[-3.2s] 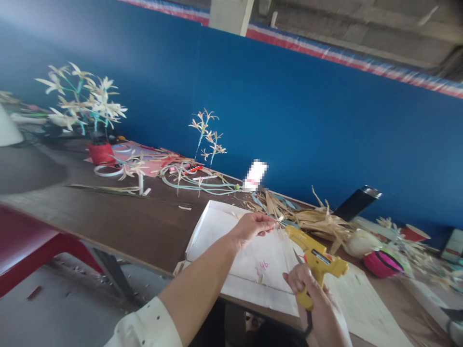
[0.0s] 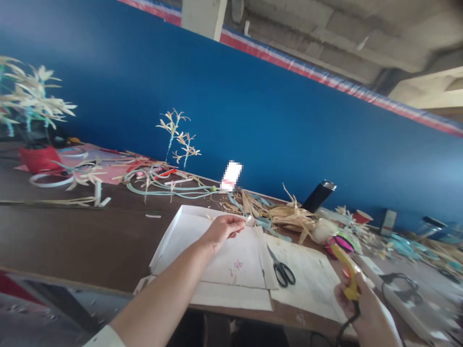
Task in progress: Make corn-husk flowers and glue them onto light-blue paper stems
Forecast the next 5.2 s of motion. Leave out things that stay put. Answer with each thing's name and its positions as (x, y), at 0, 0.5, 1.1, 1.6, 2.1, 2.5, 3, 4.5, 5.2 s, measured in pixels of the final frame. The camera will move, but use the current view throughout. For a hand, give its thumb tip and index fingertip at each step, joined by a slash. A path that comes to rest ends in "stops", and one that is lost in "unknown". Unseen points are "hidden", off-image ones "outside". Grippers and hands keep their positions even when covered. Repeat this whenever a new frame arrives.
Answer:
yellow hot glue gun: (349, 270) (336, 269) (333, 266) stops
small unfinished corn-husk flower: (248, 219) (248, 220) (244, 216) (237, 208) (236, 209) (236, 209) (237, 209) (237, 216) (237, 212)
left hand: (247, 223)/(245, 225) (247, 225)/(244, 227) (245, 220)/(243, 221) (237, 211)/(236, 212) (236, 212)/(235, 212) (236, 212)/(234, 213) (236, 212)/(234, 214) (238, 216)/(235, 218) (238, 215)/(236, 217)
right hand: (351, 268)/(347, 273) (340, 273)/(334, 267) (290, 230)/(289, 227) (243, 208)/(241, 207) (238, 213)/(237, 210) (237, 213)/(238, 211) (237, 213)/(237, 211) (241, 209)/(242, 214) (239, 213)/(239, 213)

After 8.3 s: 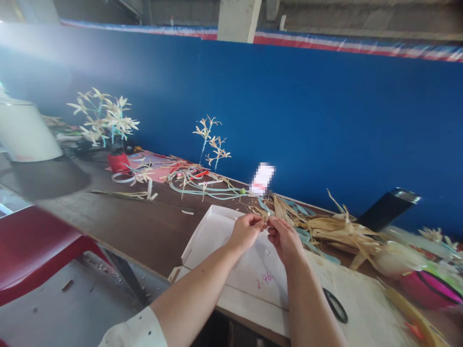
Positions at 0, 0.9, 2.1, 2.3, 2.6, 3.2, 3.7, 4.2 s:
small unfinished corn-husk flower: (266, 220) (268, 221) (239, 199) (241, 199) (258, 208) (267, 213) stops
small corn-husk petal: hidden hidden (251, 227) (259, 222) (267, 215) (273, 212) stops
left hand: (265, 221)/(266, 224) (270, 226)/(269, 227) (240, 202)/(240, 203) (241, 203)/(242, 204) (258, 213)/(258, 215) (265, 217)/(265, 219) stops
right hand: (270, 218)/(270, 221) (272, 218)/(271, 222) (254, 228)/(252, 229) (259, 223)/(259, 225) (268, 216)/(267, 219) (274, 217)/(273, 218) stops

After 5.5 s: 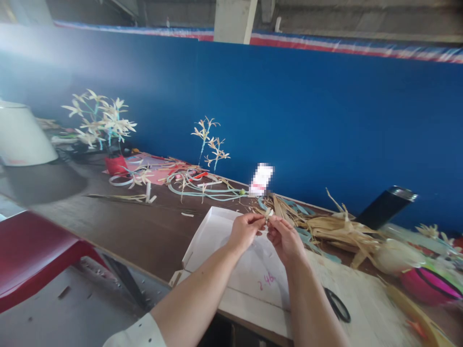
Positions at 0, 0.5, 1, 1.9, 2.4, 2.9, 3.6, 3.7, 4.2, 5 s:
yellow hot glue gun: (412, 316) (412, 316) (412, 316) (412, 316) (430, 327) (430, 297) (304, 257) (304, 257) (300, 254) (299, 256)
right hand: (272, 218)/(272, 220) (272, 218)/(272, 220) (272, 218)/(271, 219) (428, 324)/(431, 333) (418, 328)/(433, 343) (385, 309)/(398, 313) (291, 263)/(289, 264) (290, 263)/(290, 270) (288, 263)/(292, 280) (285, 261)/(289, 276)

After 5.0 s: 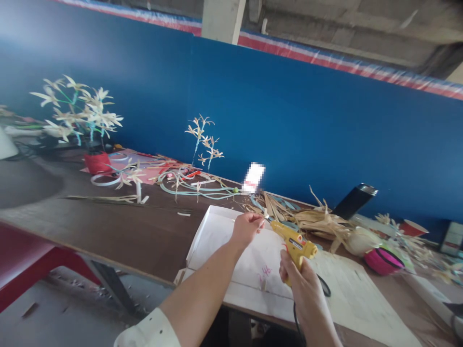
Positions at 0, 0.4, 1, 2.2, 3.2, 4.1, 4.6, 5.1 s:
yellow hot glue gun: (294, 246) (295, 246) (296, 246) (296, 247) (294, 248) (296, 250) stops
right hand: (282, 251)/(285, 264) (283, 251)/(283, 261) (283, 251)/(285, 266) (282, 252)/(284, 264) (280, 253)/(283, 268) (283, 254)/(283, 266) (286, 258)/(287, 274) (283, 255)/(284, 271)

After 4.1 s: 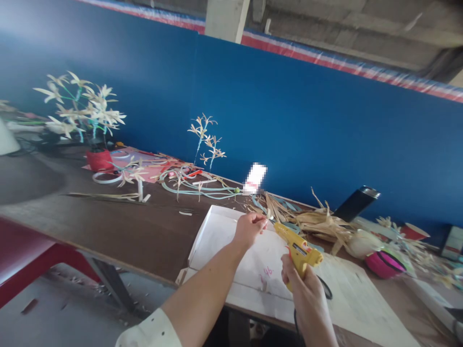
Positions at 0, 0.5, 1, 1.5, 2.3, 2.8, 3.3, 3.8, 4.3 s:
yellow hot glue gun: (300, 252) (304, 255) (302, 253) (299, 251) (299, 249) (317, 257) (401, 312) (387, 303) (406, 314)
right hand: (286, 256)/(286, 267) (289, 260)/(290, 276) (286, 257)/(286, 272) (284, 255)/(285, 269) (283, 253)/(285, 270) (302, 260)/(299, 256) (384, 304)/(395, 308) (384, 300)/(383, 296) (317, 248)/(315, 246)

